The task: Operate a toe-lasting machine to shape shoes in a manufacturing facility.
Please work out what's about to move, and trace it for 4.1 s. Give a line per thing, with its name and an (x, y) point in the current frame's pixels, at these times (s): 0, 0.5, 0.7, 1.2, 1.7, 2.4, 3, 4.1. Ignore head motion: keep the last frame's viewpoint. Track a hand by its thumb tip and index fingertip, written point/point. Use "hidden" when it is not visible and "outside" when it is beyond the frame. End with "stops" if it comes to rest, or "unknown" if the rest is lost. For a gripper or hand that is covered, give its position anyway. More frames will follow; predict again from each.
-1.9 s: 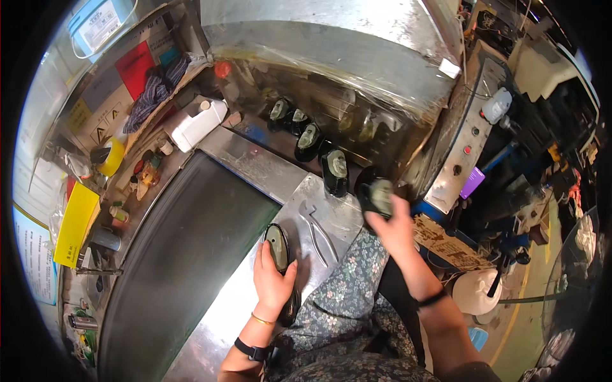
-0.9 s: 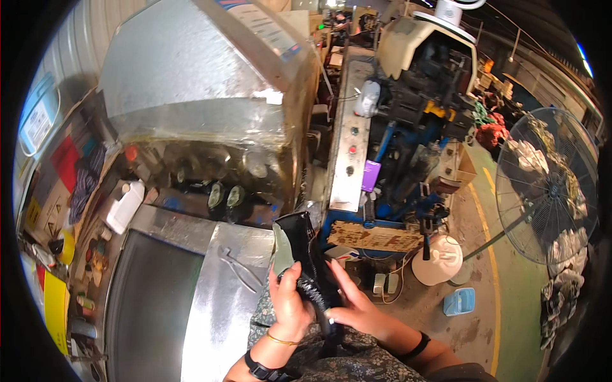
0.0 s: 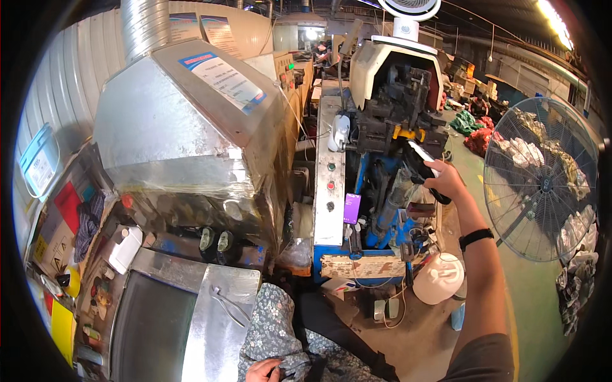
black leather shoe on green last: (427, 170) (415, 169) (400, 165) (388, 147) (382, 186) stops
black leather shoe on green last: hidden hidden hidden hidden outside (265, 361) (276, 348) (296, 346)
right hand: (424, 186)/(424, 164) (406, 192)/(412, 172) (410, 186)/(412, 166) (406, 160)/(408, 144) (289, 330)/(287, 325) (261, 328)/(258, 315) (285, 342)/(284, 338) (287, 340)/(286, 323)

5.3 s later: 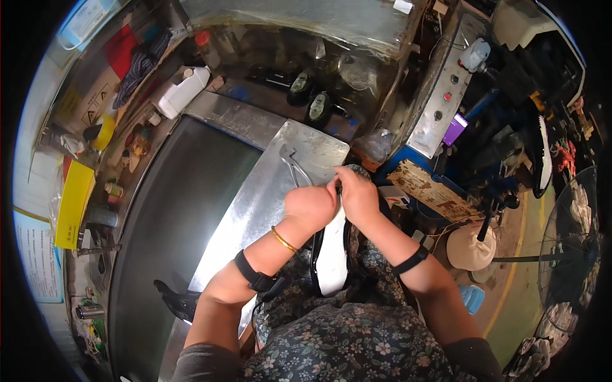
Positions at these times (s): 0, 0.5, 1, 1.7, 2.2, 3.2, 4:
black leather shoe on green last: (541, 155) (541, 155) (547, 148) (289, 172) (262, 89) (287, 94) (287, 94)
black leather shoe on green last: (332, 244) (287, 225) (263, 211) (268, 234) (268, 234) (435, 148) (538, 138)
left hand: (338, 193)/(325, 198) (295, 245)/(285, 218) (284, 266)/(279, 240) (253, 181)/(278, 167) (257, 105)/(245, 98) (365, 253)/(367, 222) (342, 248)/(344, 237)
right hand: (343, 178)/(341, 172) (369, 167)/(367, 156) (526, 166)/(543, 152) (328, 203)/(318, 181) (307, 221)/(308, 218) (459, 203)/(479, 164) (538, 163)/(545, 141)

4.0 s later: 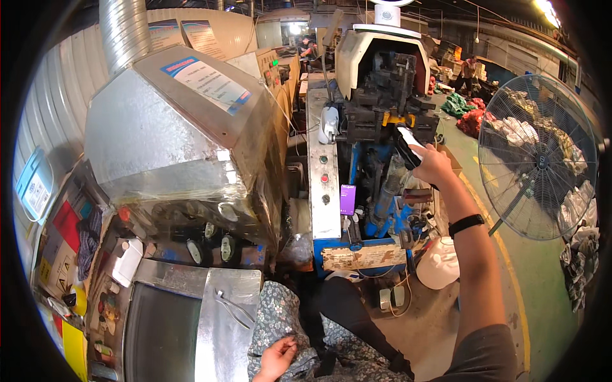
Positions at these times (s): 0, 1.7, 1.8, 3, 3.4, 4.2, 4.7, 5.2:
right hand: (418, 172)/(413, 147) (431, 175)/(428, 149) (430, 173)/(425, 148) (431, 170)/(428, 148) (423, 171)/(422, 146) (418, 171)/(416, 146) (425, 172)/(428, 150) (403, 181)/(406, 156)

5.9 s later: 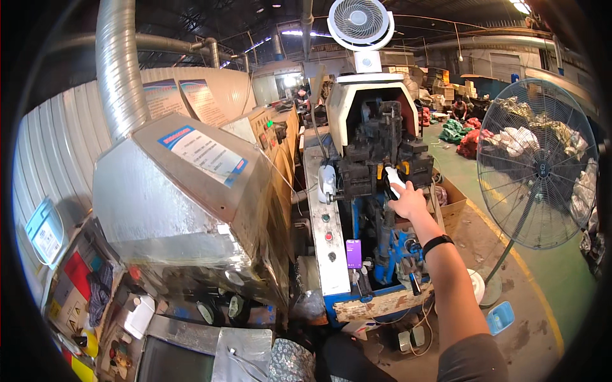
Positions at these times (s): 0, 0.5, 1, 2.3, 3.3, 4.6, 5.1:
black leather shoe on green last: (394, 184) (396, 176) hidden (387, 227) stops

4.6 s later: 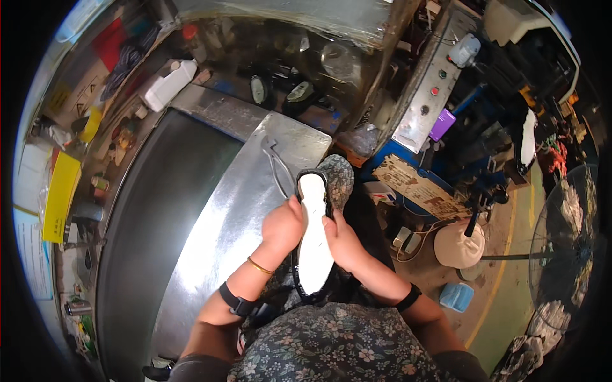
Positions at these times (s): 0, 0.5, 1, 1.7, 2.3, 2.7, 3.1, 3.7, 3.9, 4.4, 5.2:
black leather shoe on green last: (526, 140) (526, 140) (526, 140) (526, 140) (471, 145) (319, 244) (347, 212) (320, 110) stops
black leather shoe on green last: (314, 236) (314, 230) (318, 242) (248, 203) (237, 216) (237, 216) (243, 209) (231, 212) (262, 169) (540, 131) (547, 134)
left hand: (298, 197)/(299, 204) (299, 221)/(289, 201) (310, 178)/(304, 186) (261, 244)/(222, 208) (317, 232)/(321, 220) (312, 203)/(318, 217) (255, 218)/(236, 198) (233, 202)/(223, 194) (248, 175)/(252, 166) (284, 236)/(288, 228) (303, 242)/(308, 238)
right hand: (324, 218)/(328, 209) (326, 226)/(330, 208) (322, 176)/(325, 177) (455, 133)/(451, 123) (447, 202)/(476, 170) (353, 239)/(341, 211) (388, 218)/(375, 200) (273, 156)/(296, 126) (266, 218)/(283, 168) (517, 164)/(531, 140) (514, 150)/(527, 135)

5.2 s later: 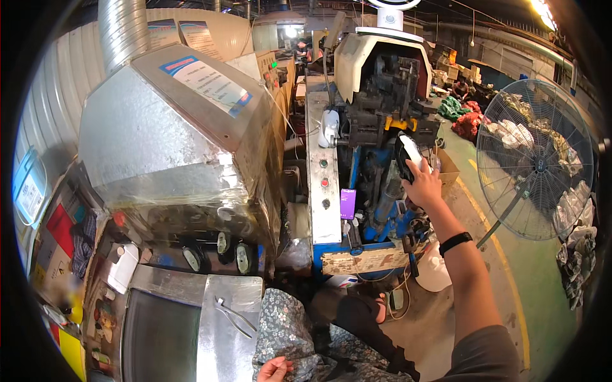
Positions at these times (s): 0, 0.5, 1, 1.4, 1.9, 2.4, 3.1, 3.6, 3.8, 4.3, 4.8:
black leather shoe on green last: (409, 159) hidden hidden hidden (379, 190) stops
black leather shoe on green last: hidden hidden hidden hidden outside (272, 365) (280, 365) (256, 371) (257, 367) (252, 367) (234, 365)
left hand: (280, 364)/(283, 359) outside unknown

